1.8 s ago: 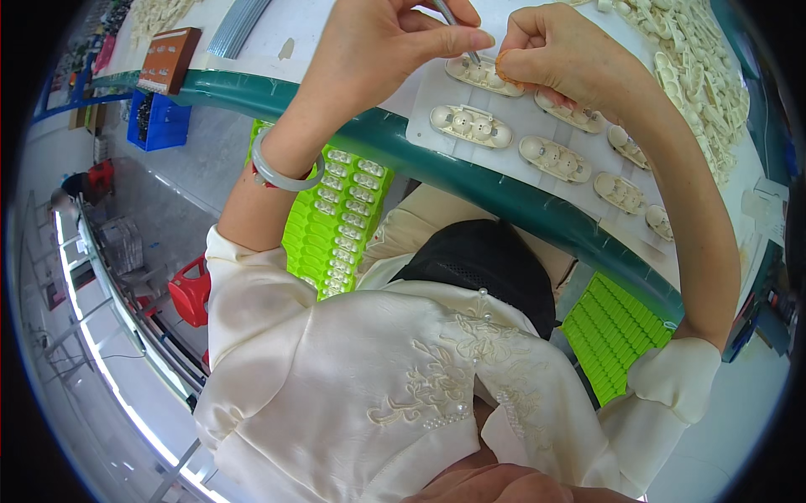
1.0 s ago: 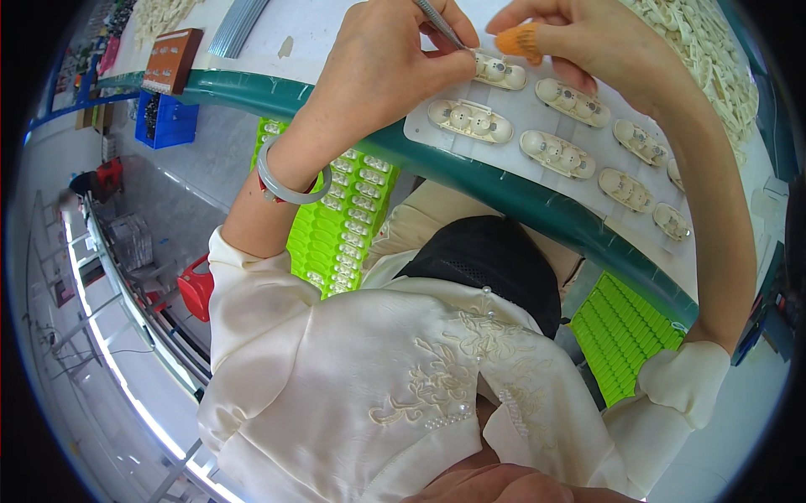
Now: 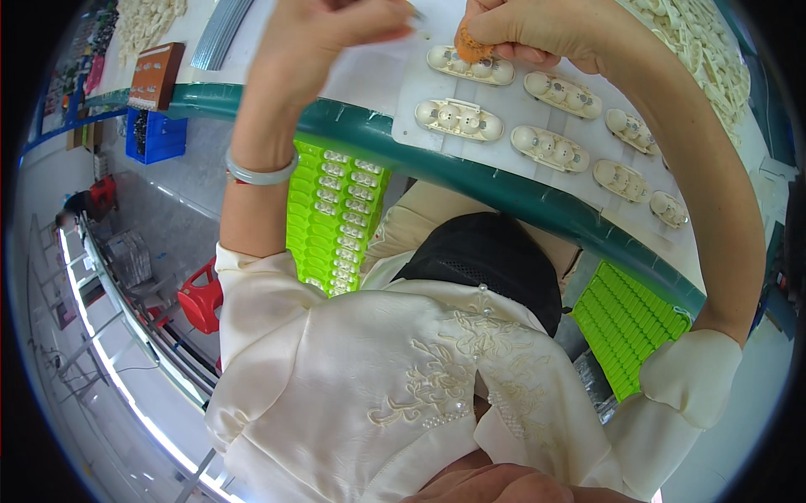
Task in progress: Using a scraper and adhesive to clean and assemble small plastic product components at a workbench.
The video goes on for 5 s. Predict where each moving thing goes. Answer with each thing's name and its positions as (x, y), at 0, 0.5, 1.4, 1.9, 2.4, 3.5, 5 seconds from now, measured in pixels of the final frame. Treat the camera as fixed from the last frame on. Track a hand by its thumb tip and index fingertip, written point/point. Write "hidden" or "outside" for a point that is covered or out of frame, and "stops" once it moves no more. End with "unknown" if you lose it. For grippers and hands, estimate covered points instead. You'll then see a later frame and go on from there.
thin silver rod with white tip: (352, 19) (297, 30) (329, 60) (655, 155) (669, 153) (681, 118) (664, 72)
left hand: outside (342, 35)/(343, 14) (379, 75)/(373, 59) (660, 211)/(661, 195) (674, 207)/(677, 188) (678, 170)/(681, 153) (665, 135)/(672, 120)
right hand: (472, 42)/(483, 57) (466, 42)/(490, 44) (472, 36)/(491, 42) (697, 220)/(693, 196) (669, 227)/(672, 213) (675, 204)/(668, 198) (667, 201)/(653, 186)

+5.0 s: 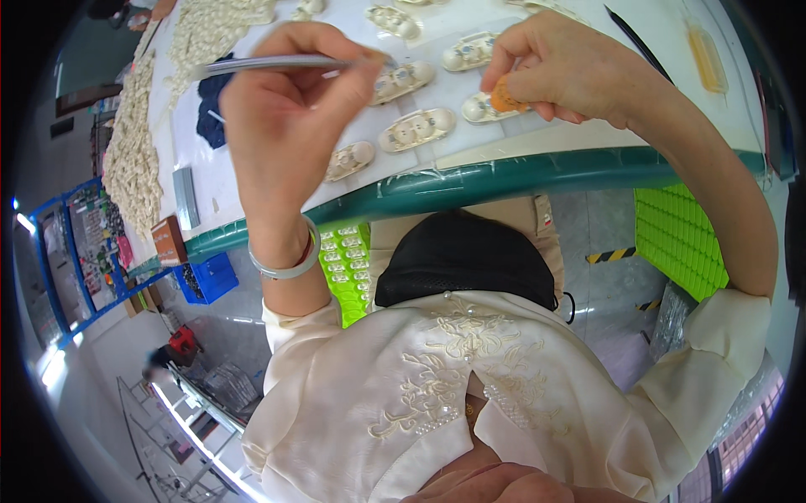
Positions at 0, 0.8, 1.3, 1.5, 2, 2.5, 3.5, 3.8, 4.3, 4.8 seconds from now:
thin silver rod with white tip: (292, 62) (367, 86) (368, 100) (360, 108) (301, 108) (350, 108) (243, 135) (288, 152) (296, 142) (298, 142)
left hand: (376, 70)/(361, 57) (419, 118)/(408, 102) (422, 124)/(412, 117) (417, 128)/(409, 122) (367, 117)/(355, 106) (400, 134)/(393, 125) (298, 119)/(288, 119) (335, 157)/(327, 144) (344, 162)/(337, 147) (348, 157)/(342, 152)
right hand: (508, 94)/(495, 93) (518, 99)/(512, 98) (514, 88)/(496, 72) (454, 125)/(445, 118) (441, 120)/(447, 117) (444, 118)/(448, 112) (416, 122)/(420, 128) (429, 118)/(422, 118) (434, 115)/(423, 117) (398, 94)/(404, 98)

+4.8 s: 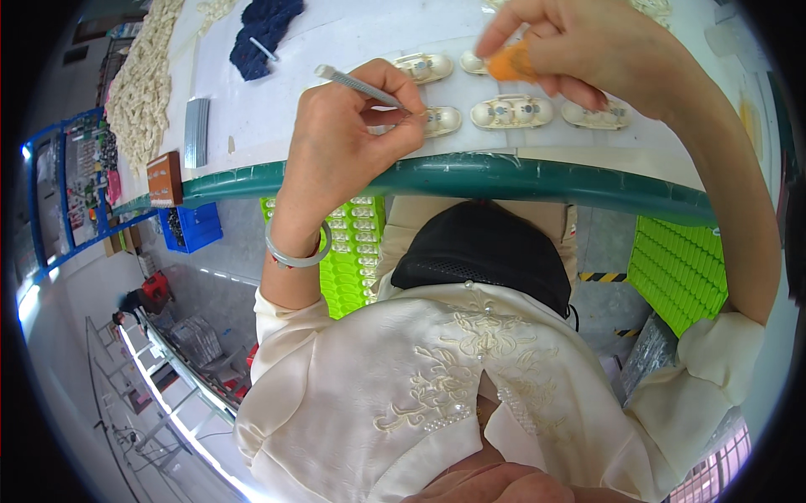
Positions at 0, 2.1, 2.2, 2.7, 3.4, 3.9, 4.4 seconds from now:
thin silver rod with white tip: (365, 89) (356, 114) (357, 114) (272, 115) (302, 119) (300, 130) (303, 124)
left hand: (419, 120)/(413, 113) (399, 130)/(393, 122) (401, 129)/(394, 122) (315, 120)/(309, 108) (344, 135)/(338, 126) stops
right hand: (511, 71)/(503, 76) (432, 112)/(431, 113) (432, 112)/(431, 114) (430, 111)/(438, 113) (431, 113)/(437, 113) (377, 121)/(382, 123) (369, 124)/(382, 125)

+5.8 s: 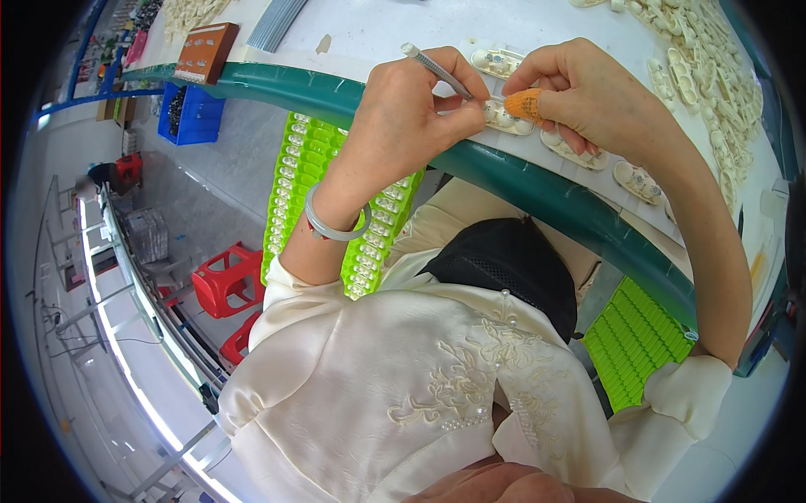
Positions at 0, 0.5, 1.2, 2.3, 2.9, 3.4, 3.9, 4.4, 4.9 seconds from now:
thin silver rod with white tip: (441, 72) (444, 73) (459, 71) (451, 76) (436, 80) (449, 92) (435, 52) (435, 144) (459, 145)
left hand: (471, 106)/(471, 101) (470, 108)/(473, 101) (480, 106)/(481, 97) (475, 113)/(478, 103) (475, 114)/(472, 103) (478, 115)/(476, 105) (458, 96)/(452, 87) (480, 142)/(473, 126) (504, 142)/(494, 128)
right hand: (527, 107)/(521, 105) (528, 111)/(531, 115) (541, 115)/(533, 114) (549, 102)/(532, 92) (508, 102)/(502, 102) (504, 97)/(514, 110) (503, 96)/(518, 101) (515, 99)/(533, 115) (551, 137)/(551, 125)

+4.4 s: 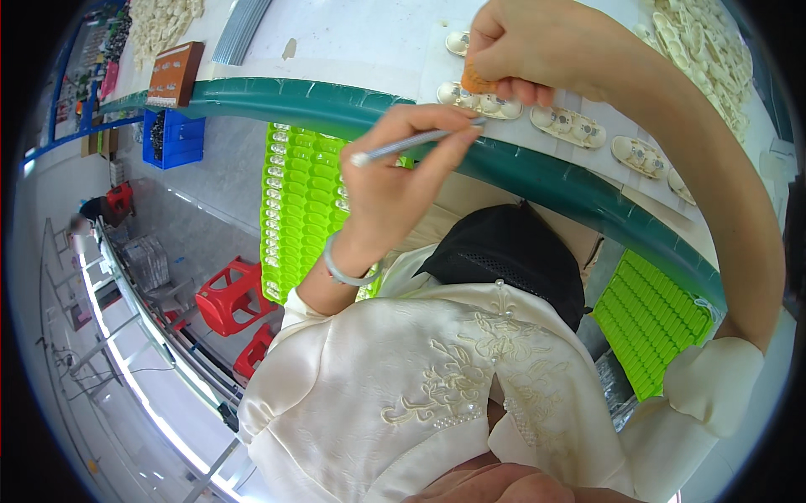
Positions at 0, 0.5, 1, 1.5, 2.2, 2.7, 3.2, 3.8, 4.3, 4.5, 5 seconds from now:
thin silver rod with white tip: (416, 141) (441, 141) (426, 136) (420, 119) (423, 70) (419, 70) (409, 36) (379, 6) stops
left hand: (465, 132)/(456, 115) (491, 129)/(479, 115) (474, 125)/(457, 110) (476, 112)/(460, 98) (469, 102)/(461, 81) (471, 99)/(470, 93) (450, 67)/(450, 58) (374, 26)/(379, 17) (465, 123)/(478, 102) (463, 125)/(484, 109) (435, 119)/(450, 112)
right hand: (498, 82)/(519, 97) (541, 119)/(540, 106) (531, 116)/(532, 106) (531, 115)/(533, 105) (526, 115)/(522, 101) (522, 100)/(515, 107) (499, 90)/(520, 108) (505, 105)/(528, 113) (512, 104)/(525, 112) (511, 103)/(520, 109) (734, 187)/(743, 177)

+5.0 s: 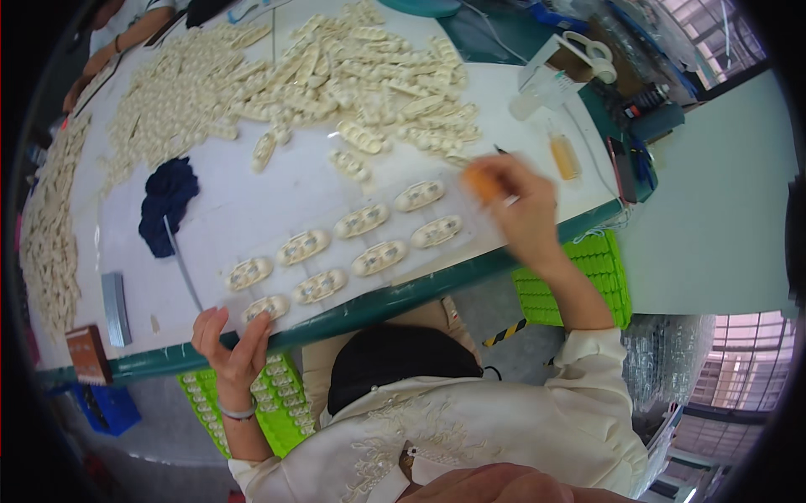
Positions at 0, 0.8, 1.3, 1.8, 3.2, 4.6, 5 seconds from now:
translucent squeeze bottle of amber glue: (563, 155) (601, 171) (313, 186) (291, 243) (314, 255) (351, 295) (354, 293)
left hand: (262, 326)/(263, 321) (285, 326)/(275, 315) (300, 331)/(287, 317) (308, 335)/(291, 315) (300, 336)/(280, 319) (298, 339)/(283, 322) (304, 340)/(293, 324)
right hand: (480, 183)/(484, 166) (609, 181)/(590, 154) (310, 179)/(293, 171) (274, 248)/(272, 214) (297, 259)/(292, 233) (333, 302)/(321, 273) (335, 299)/(324, 267)

